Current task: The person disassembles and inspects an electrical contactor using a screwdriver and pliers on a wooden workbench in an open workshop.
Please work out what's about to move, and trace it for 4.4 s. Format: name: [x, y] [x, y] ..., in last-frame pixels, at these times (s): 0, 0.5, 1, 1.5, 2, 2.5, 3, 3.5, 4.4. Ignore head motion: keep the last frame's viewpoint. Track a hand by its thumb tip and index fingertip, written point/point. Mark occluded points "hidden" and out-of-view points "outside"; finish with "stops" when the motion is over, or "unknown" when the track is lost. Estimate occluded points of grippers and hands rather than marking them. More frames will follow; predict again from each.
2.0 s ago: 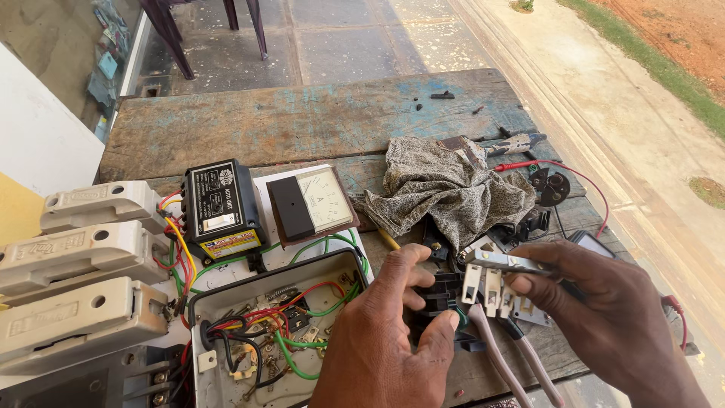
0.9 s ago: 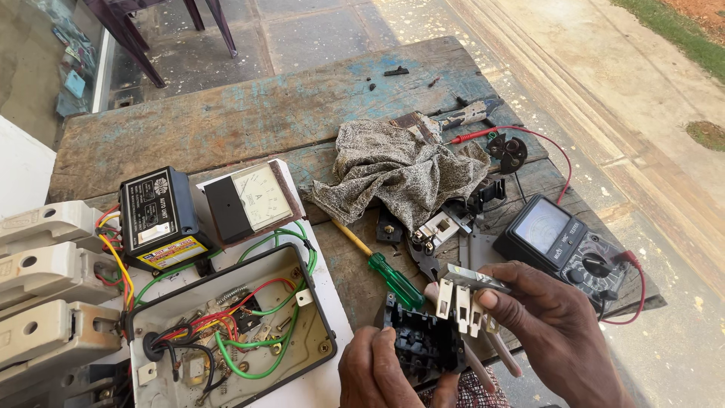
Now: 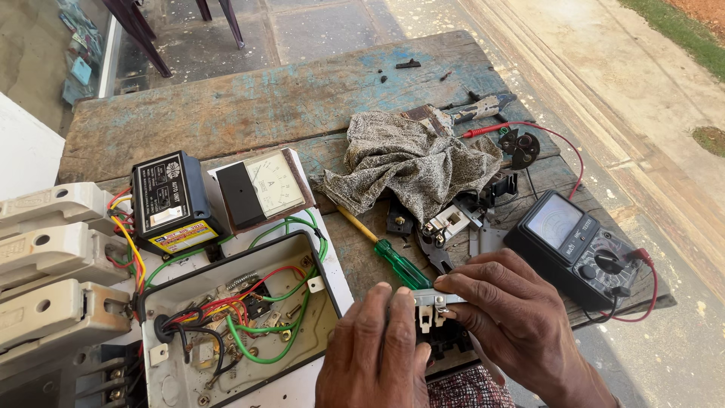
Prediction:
black contactor housing: [444, 338] [430, 341] [432, 340] [435, 341] [433, 343] [438, 343] [440, 343] [435, 342] [429, 341]
metal contact carrier with white prongs: [431, 306] [423, 306] [421, 307] [418, 307] [420, 308] [425, 308] [426, 312] [425, 316] [416, 316]
left hand: [433, 363]/[404, 295] [404, 314]/[405, 293] [406, 326]/[403, 303] [408, 325]/[399, 306] [404, 323]/[399, 297] [411, 323]/[405, 295] [412, 329]/[403, 297] [409, 332]/[404, 308] [401, 334]/[400, 307]
right hand: [446, 311]/[442, 277] [436, 320]/[428, 275] [440, 312]/[429, 283] [438, 316]/[428, 286] [436, 319]/[424, 286] [445, 319]/[432, 295] [443, 323]/[430, 297] [437, 330]/[442, 316] [434, 332]/[425, 312]

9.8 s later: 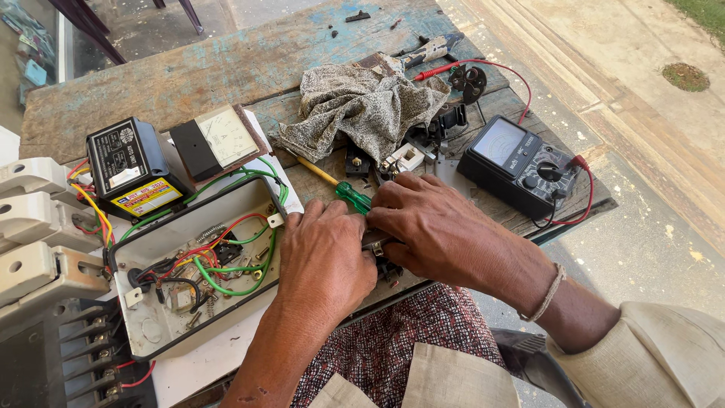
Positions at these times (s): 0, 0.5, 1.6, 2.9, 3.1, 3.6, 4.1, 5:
right hand: [382, 253]/[378, 231] [376, 253]/[370, 228] [383, 254]/[379, 232] [384, 256]/[378, 236] [386, 256]/[376, 236] [387, 255]/[371, 227] [401, 241]/[390, 221] [382, 251]/[370, 231]

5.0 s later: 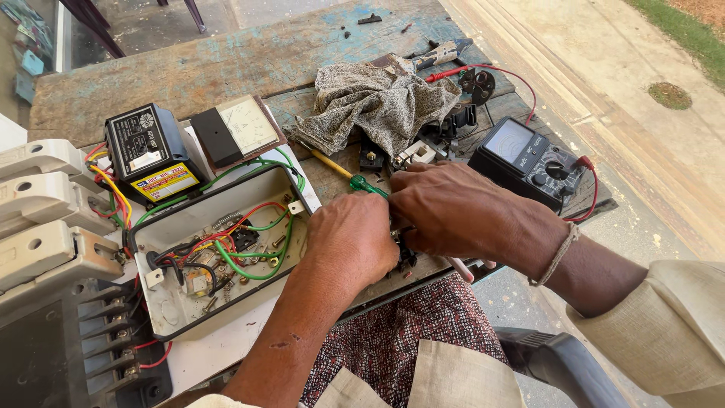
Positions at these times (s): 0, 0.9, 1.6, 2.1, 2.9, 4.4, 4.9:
right hand: [405, 238]/[393, 219] [403, 243]/[395, 224] [402, 242]/[383, 222] [396, 239]/[387, 217] [413, 225]/[400, 205] [408, 227]/[401, 218] [407, 225]/[401, 218]

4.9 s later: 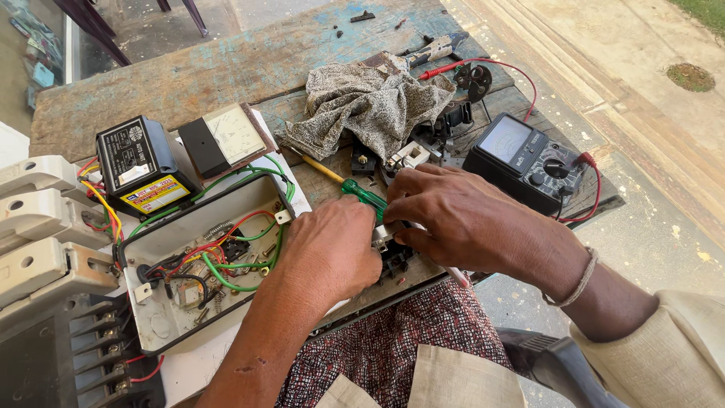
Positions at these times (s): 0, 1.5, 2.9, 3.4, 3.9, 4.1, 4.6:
left hand: [358, 251]/[355, 234] [346, 255]/[341, 250] [348, 252]/[352, 243] [352, 251]/[352, 241] [353, 249]/[349, 240] stops
right hand: [394, 233]/[389, 225] [396, 234]/[390, 226] [399, 238]/[392, 226] [399, 236]/[395, 227] [390, 244]/[378, 223] stops

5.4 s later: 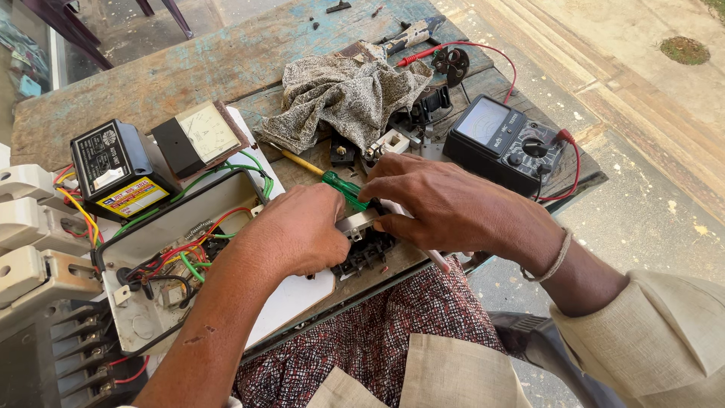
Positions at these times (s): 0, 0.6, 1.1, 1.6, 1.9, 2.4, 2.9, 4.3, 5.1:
black contactor housing: [364, 252] [372, 248] [371, 248] [369, 249] [375, 243] [376, 239] [381, 238] [380, 242] [382, 236]
metal contact carrier with white prongs: [356, 223] [359, 222] [358, 222] [359, 221] [361, 219] [363, 215] hidden [371, 215] [374, 214]
green-handled screwdriver: [328, 177] [328, 177] [328, 177] [328, 177] [328, 177] [327, 176] [326, 157] [343, 236] [347, 210]
left hand: [321, 247]/[324, 239] [333, 240]/[329, 232] [331, 240]/[328, 235] [334, 241]/[330, 232] [339, 244]/[332, 236] [341, 241]/[334, 230] [344, 243]/[340, 234] [351, 244]/[351, 230] [355, 239]/[354, 228]
right hand: [373, 222]/[363, 201] [375, 219]/[364, 208] [373, 220]/[363, 206] [381, 226]/[375, 209] [359, 223]/[352, 199] [357, 185]/[366, 180] [355, 169]/[369, 163] [353, 257]/[333, 213] [361, 235]/[348, 175]

